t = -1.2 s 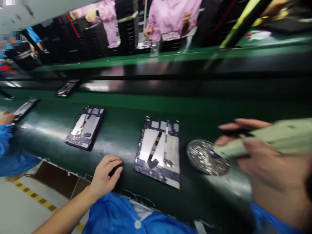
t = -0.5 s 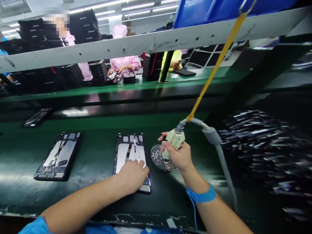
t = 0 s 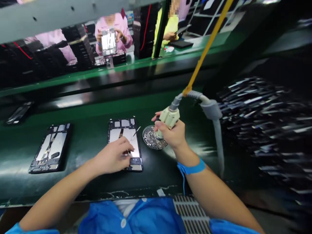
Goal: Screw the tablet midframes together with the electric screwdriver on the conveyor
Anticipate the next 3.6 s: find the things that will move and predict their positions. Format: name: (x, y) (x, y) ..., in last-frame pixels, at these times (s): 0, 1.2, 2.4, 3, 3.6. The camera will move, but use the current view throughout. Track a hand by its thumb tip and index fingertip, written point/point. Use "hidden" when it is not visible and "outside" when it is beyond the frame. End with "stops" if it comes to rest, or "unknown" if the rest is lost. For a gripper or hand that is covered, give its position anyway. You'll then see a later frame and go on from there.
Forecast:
pale green electric screwdriver: (168, 119) (168, 121) (163, 125) (142, 134) (140, 139)
black and silver tablet midframe: (124, 143) (124, 142) (124, 128) (121, 128) (121, 127)
left hand: (128, 155)/(133, 153) (119, 168)/(125, 164) (124, 154)/(128, 151) stops
right hand: (154, 121)/(155, 115) (154, 123)/(155, 117) (150, 127)/(152, 120) (129, 143)/(130, 130) (123, 147)/(127, 135)

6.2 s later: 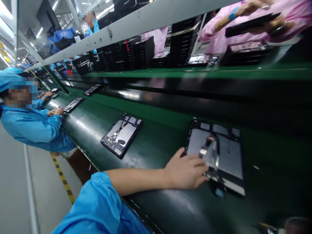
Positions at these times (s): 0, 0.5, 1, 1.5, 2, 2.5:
black and silver tablet midframe: (214, 155) (188, 114) stops
black and silver tablet midframe: (122, 135) (122, 135) (125, 140) (220, 221) (230, 224) outside
left hand: (210, 177)/(209, 172) (172, 131)/(169, 122) (121, 129)/(119, 131) (188, 191)/(184, 180) outside (226, 222)/(221, 216)

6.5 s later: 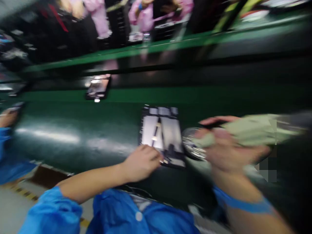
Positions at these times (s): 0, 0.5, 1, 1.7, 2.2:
pale green electric screwdriver: (246, 131) (245, 138) (245, 137) (209, 149) (241, 154)
black and silver tablet midframe: (162, 135) (163, 131) (163, 130) (161, 128) (161, 129)
left hand: (163, 166)/(163, 161) (159, 158)/(166, 157) stops
right hand: (211, 124)/(214, 123) (216, 132)/(221, 126) (217, 132)/(223, 125) (183, 148)/(186, 135) (204, 148)/(205, 134)

